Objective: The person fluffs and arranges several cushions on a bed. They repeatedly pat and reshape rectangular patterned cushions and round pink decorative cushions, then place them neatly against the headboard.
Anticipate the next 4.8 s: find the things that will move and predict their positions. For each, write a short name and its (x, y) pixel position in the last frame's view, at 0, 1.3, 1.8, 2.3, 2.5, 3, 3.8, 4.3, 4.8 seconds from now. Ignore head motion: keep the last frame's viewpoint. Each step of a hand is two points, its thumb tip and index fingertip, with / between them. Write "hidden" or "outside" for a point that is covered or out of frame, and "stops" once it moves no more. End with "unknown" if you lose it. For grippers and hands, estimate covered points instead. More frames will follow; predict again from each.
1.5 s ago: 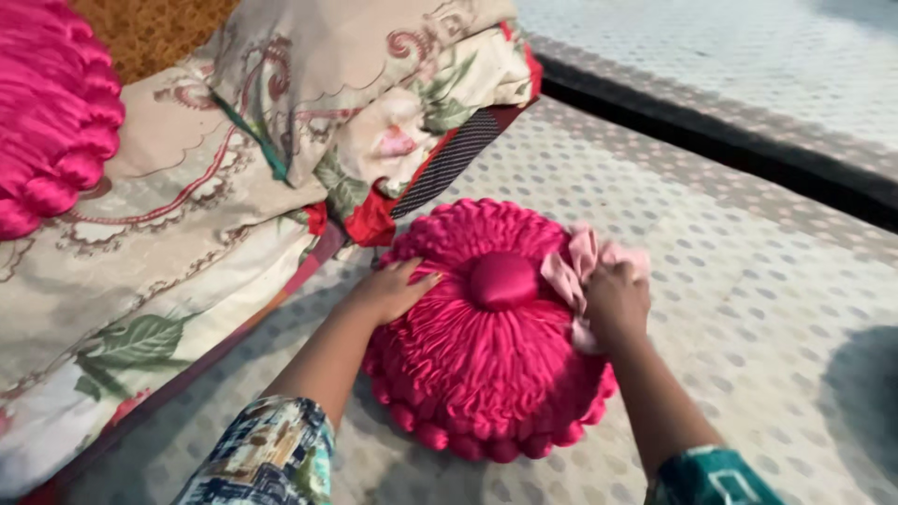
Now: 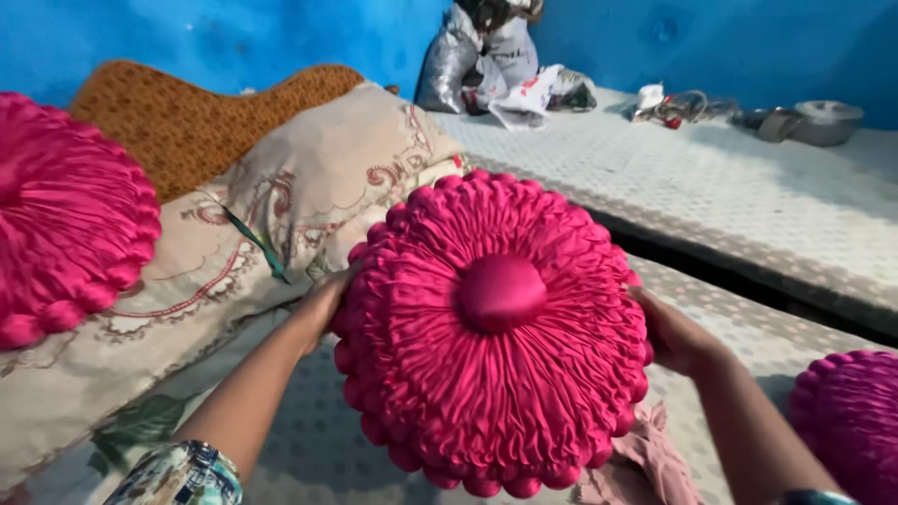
round pink ruffled cushion: (494, 330) (524, 369) (497, 276) (509, 346) (513, 348) (505, 355) (528, 352) (611, 204) (600, 89)
left hand: (356, 268)/(372, 281) (465, 292)/(422, 279) (329, 231)/(382, 243) (449, 297)/(445, 293) (494, 252)/(475, 211) (455, 322)/(429, 293) (434, 271)/(420, 260) (410, 137)/(394, 132) (353, 67)/(328, 71)
right hand: (628, 293)/(598, 307) (590, 307)/(594, 326) (627, 300)/(615, 263) (612, 393)/(588, 383) (658, 228)/(682, 189) (551, 323)/(584, 302) (613, 312)/(622, 307) (727, 139)/(730, 136) (706, 46)/(708, 40)

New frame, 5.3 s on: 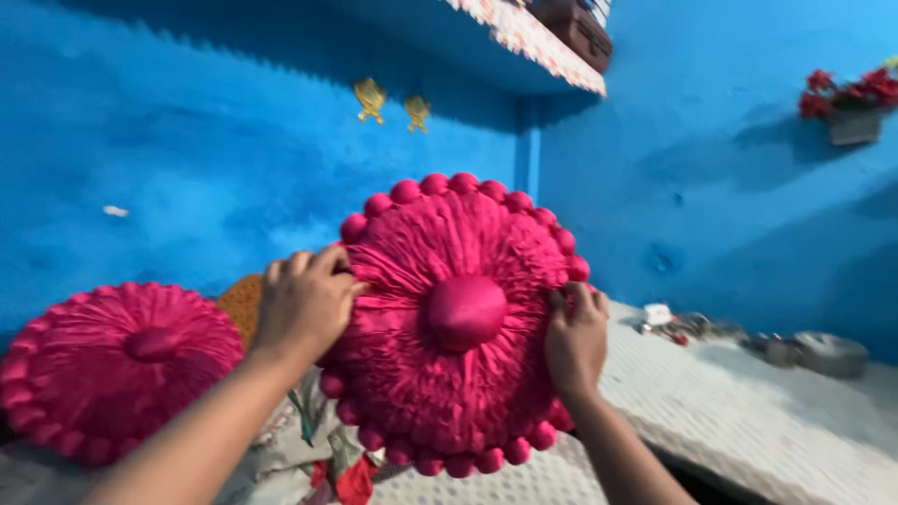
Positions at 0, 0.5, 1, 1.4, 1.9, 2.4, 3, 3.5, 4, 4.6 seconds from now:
round pink ruffled cushion: (457, 323) (449, 304) (405, 271) (373, 267) (344, 318) (343, 321) (346, 309) stops
left hand: (363, 286)/(350, 285) (362, 271)/(351, 275) (334, 264)/(326, 268) (318, 257)/(314, 260) (299, 298)/(292, 295) (301, 301)/(292, 300) (334, 326)/(328, 308) (359, 345)/(353, 315) (484, 397)/(469, 350) outside/(613, 445)
right hand: (558, 287)/(565, 284) (538, 283)/(544, 283) (470, 263)/(475, 258) (419, 259)/(424, 256) (394, 314)/(396, 306) (389, 315)/(392, 312) (390, 324)/(396, 306) (434, 340)/(445, 310) (604, 411)/(621, 364) outside

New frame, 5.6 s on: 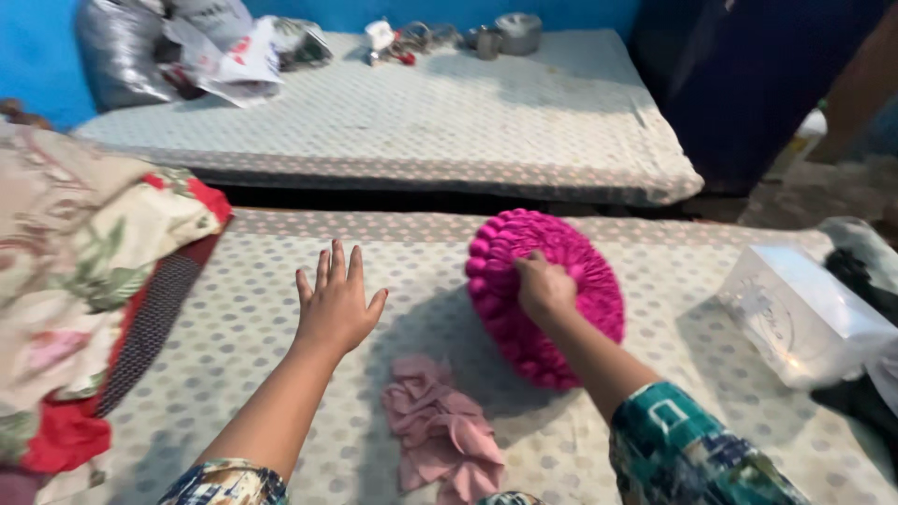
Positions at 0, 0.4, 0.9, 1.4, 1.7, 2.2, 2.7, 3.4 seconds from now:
small round magenta cushion: (547, 297) (257, 386) outside (247, 443) (235, 458) (67, 479) (177, 497) (275, 438)
left hand: (384, 292)/(351, 246) (181, 340)/(139, 324) (158, 413)/(108, 382) (169, 413)/(124, 402) (121, 444)/(121, 451) outside (49, 463)/(44, 436) (168, 446)/(143, 442)
right hand: (530, 276)/(512, 264) (249, 413)/(227, 399) (162, 397)/(146, 344) (307, 362)/(334, 339) (309, 373)/(322, 383) (224, 337)/(243, 323) (290, 394)/(250, 382) (344, 354)/(370, 344)

